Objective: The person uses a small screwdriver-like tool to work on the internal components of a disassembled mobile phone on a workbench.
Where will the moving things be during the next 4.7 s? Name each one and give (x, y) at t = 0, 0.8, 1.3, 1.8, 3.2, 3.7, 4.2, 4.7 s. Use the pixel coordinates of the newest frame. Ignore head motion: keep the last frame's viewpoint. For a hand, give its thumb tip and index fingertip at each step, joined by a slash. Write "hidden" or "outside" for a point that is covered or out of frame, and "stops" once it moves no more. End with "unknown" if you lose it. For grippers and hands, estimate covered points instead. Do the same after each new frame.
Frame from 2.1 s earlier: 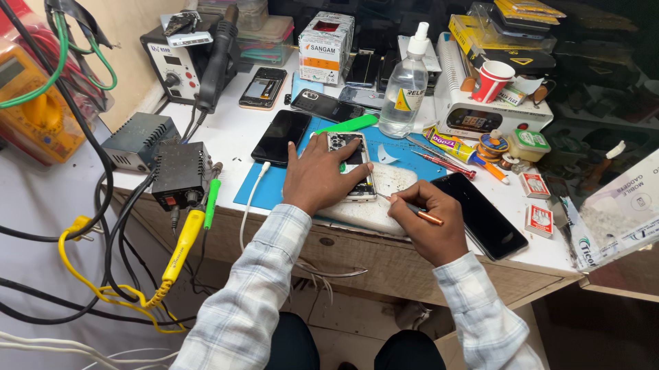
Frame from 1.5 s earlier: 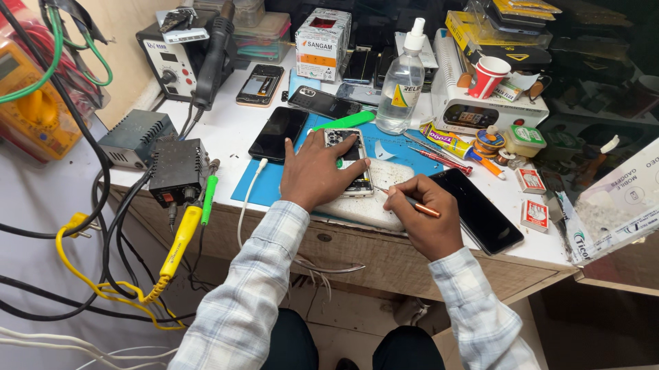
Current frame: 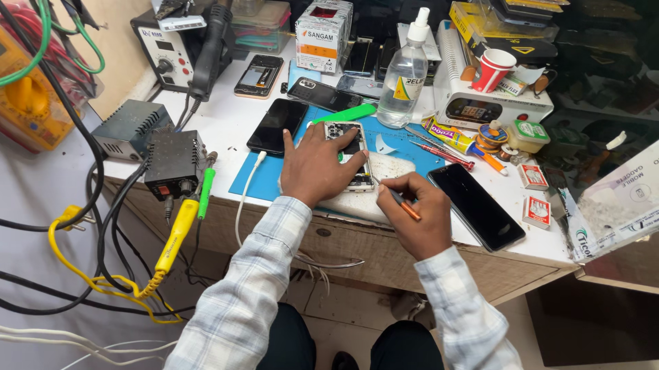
thin copper-handled precision tool: (401, 201) (394, 200) (398, 198) (399, 180) (416, 206) stops
right hand: (381, 190)/(385, 186) (377, 190)/(384, 187) (379, 188)/(386, 185) (381, 173)/(386, 166) (391, 198)/(394, 194) stops

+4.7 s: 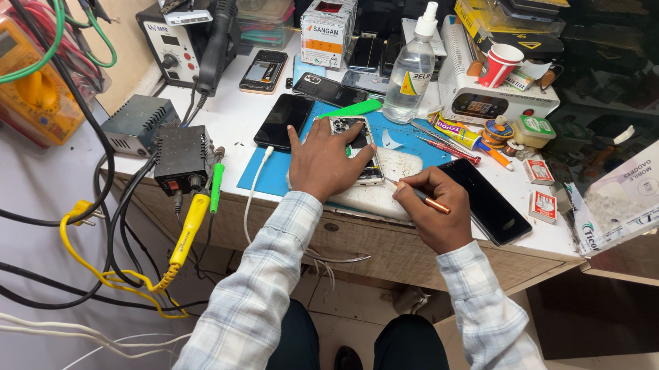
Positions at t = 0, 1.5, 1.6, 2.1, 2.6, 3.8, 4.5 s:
opened white phone with exposed internals: (356, 149) (357, 150) (357, 149) (356, 150) (356, 149) (364, 151) (380, 133)
thin copper-handled precision tool: (423, 197) (404, 183) (408, 184) (431, 168) (400, 187) (420, 203) (451, 201)
left hand: (375, 150)/(358, 124) (373, 149)/(357, 124) (373, 149)/(357, 125) (373, 149)/(357, 124) (371, 149)/(356, 124) (366, 140)/(343, 104) (376, 120)/(361, 79)
right hand: (397, 187)/(401, 185) (390, 184)/(391, 172) (394, 187)/(394, 177) (403, 179)/(409, 167) (388, 185)/(387, 172) (404, 188)/(408, 184) (441, 175)/(422, 184)

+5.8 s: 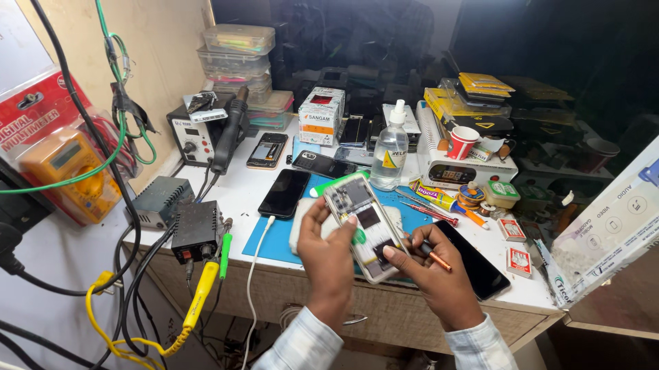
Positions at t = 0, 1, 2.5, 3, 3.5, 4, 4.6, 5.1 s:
opened white phone with exposed internals: (364, 227) (467, 250) (473, 242) stops
dark phone back cover: (323, 164) (335, 168) (357, 220) stops
thin copper-handled precision tool: (428, 253) (517, 270) (446, 237) (414, 246) (410, 254) (400, 256) (403, 255) (407, 258)
left hand: (351, 218)/(326, 197) (329, 170)/(314, 155) (348, 198)/(331, 189) (369, 228)/(350, 197) (368, 222)/(352, 198) stops
right hand: (394, 253)/(413, 249) (481, 263)/(507, 268) (432, 218)/(419, 218) (395, 236)/(396, 234) (391, 242)/(399, 245) (383, 240)/(392, 242) (385, 242)/(390, 241) (387, 245)/(393, 245)

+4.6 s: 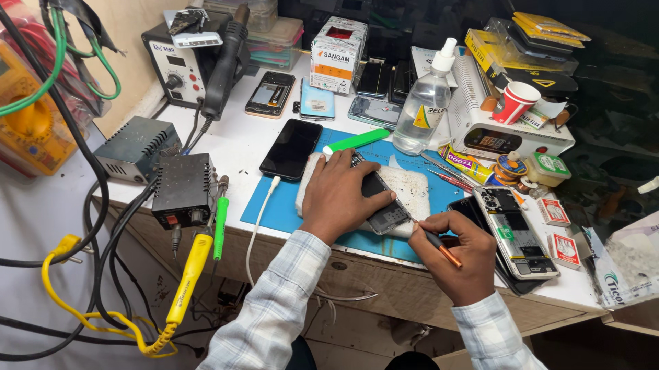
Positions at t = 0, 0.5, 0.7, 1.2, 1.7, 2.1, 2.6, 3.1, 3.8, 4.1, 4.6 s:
thin copper-handled precision tool: (439, 245) (443, 247) (440, 242) (440, 239) (440, 238) (439, 237) (441, 235) (452, 230) (441, 235) (439, 236) (445, 239)
right hand: (417, 226)/(423, 225) (419, 229)/(425, 229) (417, 226)/(424, 229) (417, 224)/(423, 226) (417, 224)/(423, 226) (417, 223)/(423, 224) (420, 223)/(424, 225) (429, 216)/(429, 220) (421, 219)/(427, 225) stops

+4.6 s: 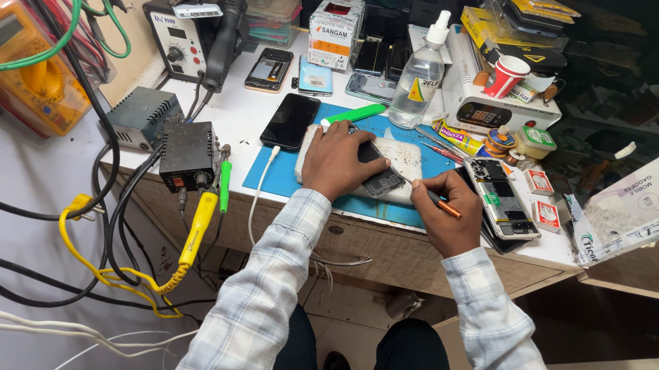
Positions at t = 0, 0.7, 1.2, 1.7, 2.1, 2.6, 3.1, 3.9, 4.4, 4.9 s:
thin copper-handled precision tool: (437, 200) (447, 199) (414, 178) (408, 171) (451, 138) (443, 199) (423, 208) (424, 197) stops
right hand: (414, 182)/(420, 187) (422, 178)/(429, 180) (399, 180)/(402, 173) (405, 175)/(410, 165) (423, 142)/(446, 148) (420, 186)/(425, 184) (404, 191)/(414, 196) (406, 185)/(413, 191) (404, 185)/(411, 191) (404, 181)/(411, 186)

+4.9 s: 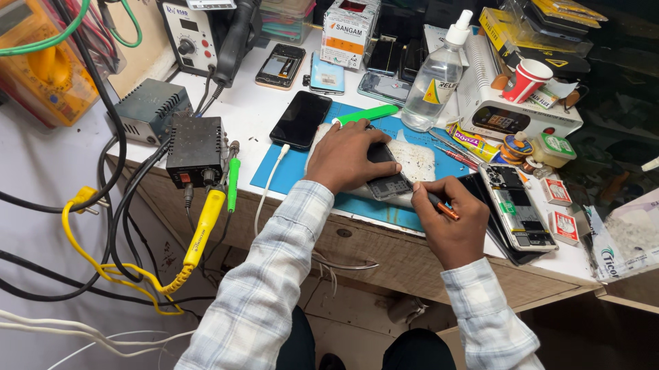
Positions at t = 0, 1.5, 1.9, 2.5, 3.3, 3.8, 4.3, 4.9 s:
thin copper-handled precision tool: (437, 203) hidden (483, 170) (434, 179) (431, 192) (430, 188) (422, 191) (429, 193)
left hand: (399, 174)/(383, 144) (399, 171)/(383, 142) (399, 172)/(382, 142) (389, 159)/(375, 130) stops
right hand: (417, 186)/(424, 191) (415, 181)/(424, 175) (461, 149)/(461, 150) (418, 169)/(420, 167) (411, 177)/(419, 180) (414, 172)/(419, 170) (403, 180)/(411, 175) (410, 181)/(417, 176)

